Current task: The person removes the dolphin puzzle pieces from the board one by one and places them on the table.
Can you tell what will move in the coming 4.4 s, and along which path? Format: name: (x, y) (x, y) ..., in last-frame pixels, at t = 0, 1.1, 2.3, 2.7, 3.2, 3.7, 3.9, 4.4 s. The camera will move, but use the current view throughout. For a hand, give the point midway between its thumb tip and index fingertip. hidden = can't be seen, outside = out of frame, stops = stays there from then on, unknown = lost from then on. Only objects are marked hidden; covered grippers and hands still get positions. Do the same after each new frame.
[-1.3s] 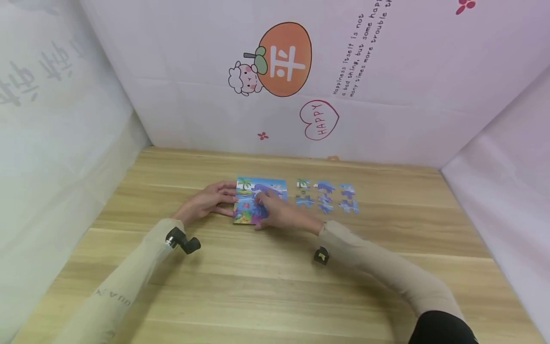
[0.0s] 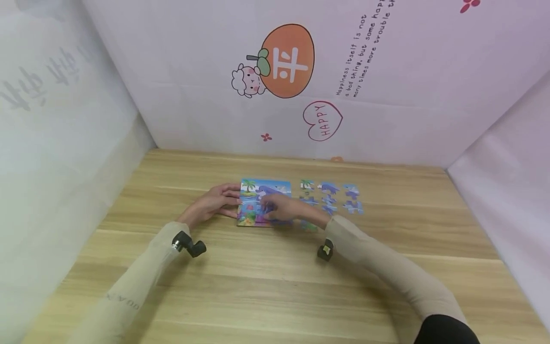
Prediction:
blue and magenta puzzle piece: (264, 218) (287, 210) (334, 220) (333, 225) stops
right hand: (268, 216) (296, 202) (347, 218) (346, 221) (345, 219) (322, 209) (306, 208) (282, 213)

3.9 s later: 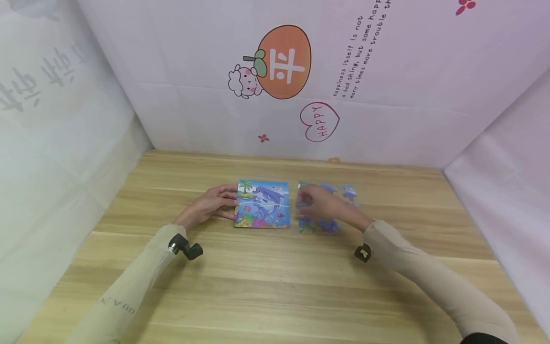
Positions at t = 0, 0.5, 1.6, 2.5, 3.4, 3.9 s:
blue corner puzzle piece: (281, 220) (281, 220) (281, 220) (323, 217) (355, 227) (354, 229)
right hand: (303, 209) (279, 214) (283, 210) (328, 206) (364, 219) (362, 218)

